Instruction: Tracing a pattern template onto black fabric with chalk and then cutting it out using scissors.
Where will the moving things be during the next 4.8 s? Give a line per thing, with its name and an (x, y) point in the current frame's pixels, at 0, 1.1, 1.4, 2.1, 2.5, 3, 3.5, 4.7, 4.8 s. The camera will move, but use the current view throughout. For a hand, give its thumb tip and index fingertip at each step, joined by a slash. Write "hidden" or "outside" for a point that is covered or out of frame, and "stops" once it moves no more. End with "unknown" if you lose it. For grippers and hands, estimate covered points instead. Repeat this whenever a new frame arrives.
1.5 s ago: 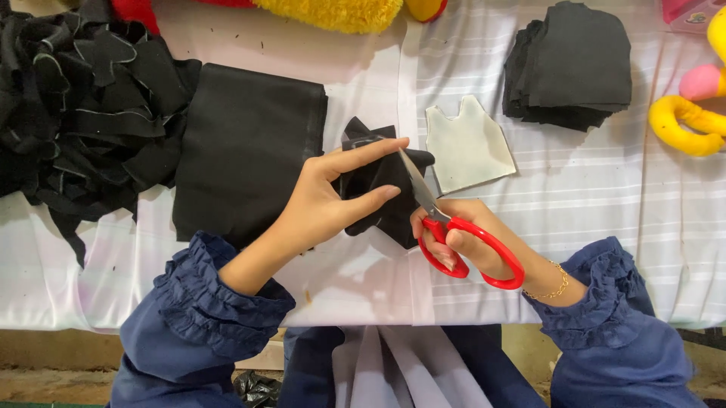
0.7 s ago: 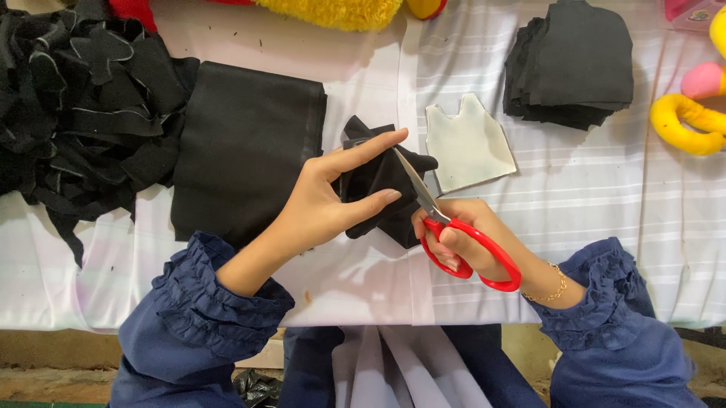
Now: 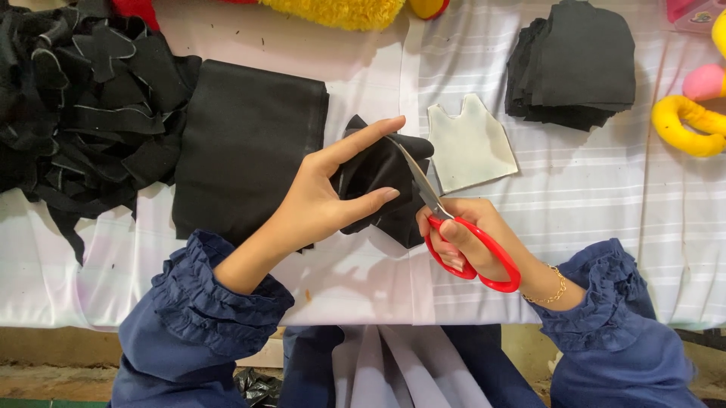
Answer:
small chalk-marked black fabric piece: (380, 172) (379, 189) (378, 195) (380, 201) (381, 198) (380, 197) (383, 194) (374, 195) (374, 197)
left hand: (399, 195)/(397, 117) (387, 190)/(396, 127) (392, 197)/(404, 125) (388, 184)/(397, 121) (389, 185)/(393, 116) (389, 189)/(391, 113) (392, 184)/(393, 124) (379, 170)/(357, 93) (381, 173)/(357, 94)
right hand: (439, 225)/(425, 239) (427, 250)/(434, 258) (424, 251)/(430, 257) (433, 253)/(415, 247) (432, 243)/(416, 247) (428, 241)/(422, 249) (430, 237)/(435, 250) (429, 234)/(421, 245) (430, 237)/(420, 245)

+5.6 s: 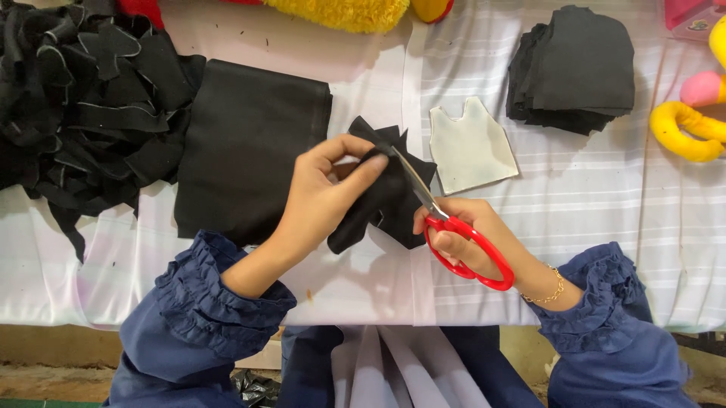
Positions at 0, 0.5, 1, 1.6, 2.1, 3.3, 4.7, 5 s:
red-handled scissors: (448, 226) (461, 205) (457, 212) (470, 201) (462, 207) (457, 210) (458, 223) (456, 224)
small chalk-marked black fabric piece: (370, 198) (396, 207) (396, 204) (408, 201) (406, 193) (347, 137) (360, 152) (363, 152)
left hand: (382, 162)/(383, 154) (412, 226)/(428, 175) (415, 218)/(416, 155) (394, 185)/(411, 199) (397, 204)/(416, 213) (381, 152)/(377, 119) (395, 177)/(394, 126) (393, 176)/(393, 130)
right hand: (430, 235)/(422, 235) (414, 231)/(442, 176) (422, 219)/(436, 191) (437, 203)/(451, 181) (427, 214)/(441, 184) (442, 223)/(449, 215) (437, 236)/(451, 249) (436, 237)/(454, 250)

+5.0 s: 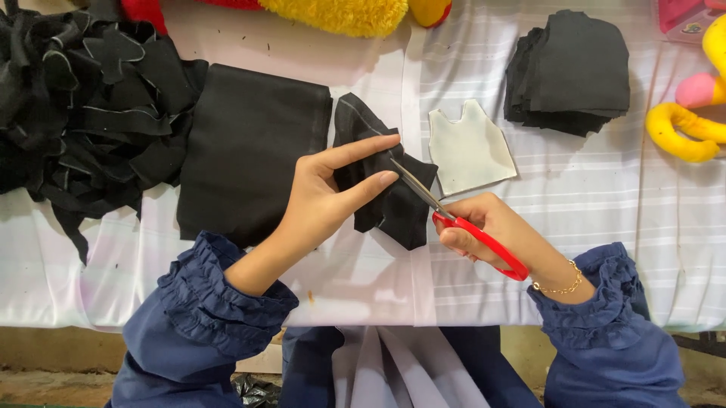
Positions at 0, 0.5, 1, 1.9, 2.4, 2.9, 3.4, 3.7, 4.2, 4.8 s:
small chalk-marked black fabric piece: (363, 153) (365, 157) (359, 148) (362, 155) (361, 158) (359, 159) (368, 165) (372, 164) (371, 164) (376, 171)
left hand: (393, 177)/(393, 131) (394, 181)/(400, 125) (386, 168)/(387, 155) (393, 178)/(396, 131) (394, 180)/(395, 131) (383, 165)/(390, 127) (398, 181)/(385, 102) (400, 182)/(381, 99) (402, 180)/(377, 99) (406, 193)/(383, 106)

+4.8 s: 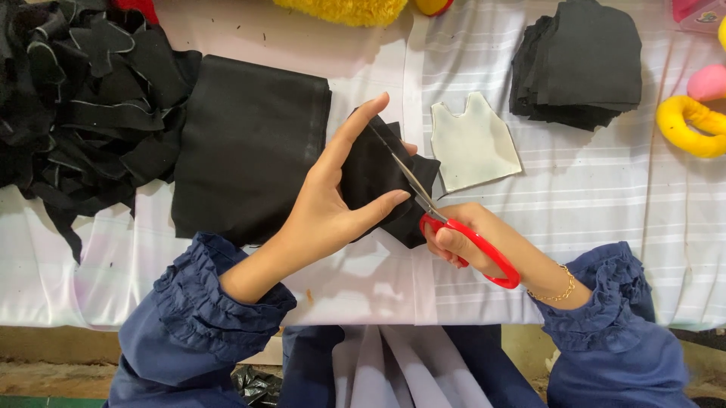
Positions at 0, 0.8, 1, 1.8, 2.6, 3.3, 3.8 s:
left hand: (406, 192)/(382, 101) (405, 191)/(381, 99) (405, 190)/(379, 99) (379, 163)/(390, 148) (398, 178)/(388, 124) stops
right hand: (433, 231)/(453, 257) (431, 226)/(464, 255) (429, 225)/(464, 256) (429, 222)/(466, 255) (428, 220)/(454, 252) stops

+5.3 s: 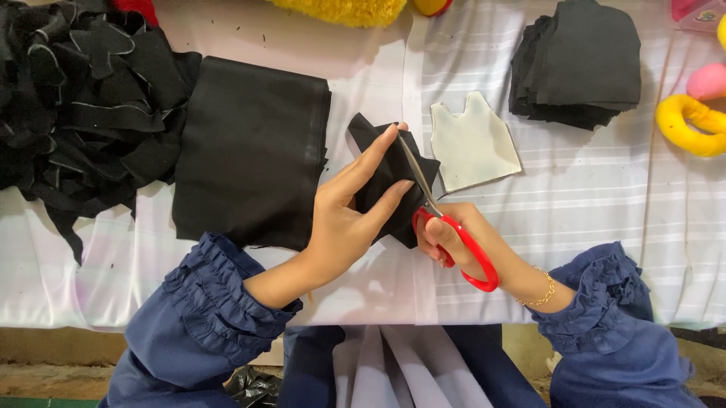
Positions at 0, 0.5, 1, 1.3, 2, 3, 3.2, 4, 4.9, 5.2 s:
red-handled scissors: (441, 219) (441, 218) (442, 218) (445, 217) (439, 185) (447, 191) (447, 191) (447, 191) (525, 207) (538, 219)
small chalk-marked black fabric piece: (386, 176) (387, 176) (388, 177) (394, 182) (361, 187) (599, 58) stops
black fabric remnant with thin strips: (400, 227) (400, 227) (400, 227) (400, 227) (400, 227) (400, 227) (400, 227) (397, 190) (415, 198) (415, 235)
left hand: (404, 183)/(392, 128) (405, 183)/(393, 128) (406, 185)/(389, 127) (412, 193)/(380, 118) (383, 159)/(387, 150) (403, 185)/(414, 166) (401, 182)/(412, 162) (414, 232)/(395, 184) (411, 201)/(417, 200) (429, 237)/(432, 228)
right hand: (427, 220)/(441, 252) (426, 217)/(446, 256) (425, 217)/(447, 255) (425, 215)/(450, 255) (444, 198)/(452, 173) (647, 70)/(638, 32) unknown

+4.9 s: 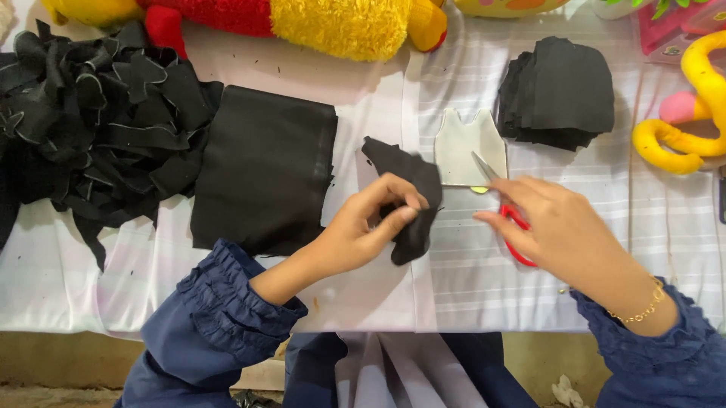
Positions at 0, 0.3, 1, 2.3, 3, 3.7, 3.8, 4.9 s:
black fabric remnant with thin strips: (411, 196) (416, 228) (440, 245) (425, 132) (397, 187) (399, 203) stops
left hand: (409, 210)/(414, 209) (426, 241)/(428, 233) (400, 196)/(400, 231) (330, 142)/(359, 161) (330, 299)/(302, 300) (409, 304)/(432, 227) (403, 309)/(425, 219) (420, 268)/(414, 204)
right hand: (482, 228)/(493, 202) (442, 228)/(427, 214) (470, 268)/(442, 217) (609, 76)/(600, 50) (490, 294)/(482, 277) (497, 292)/(496, 275) (508, 293)/(528, 297) (450, 195)/(445, 159)

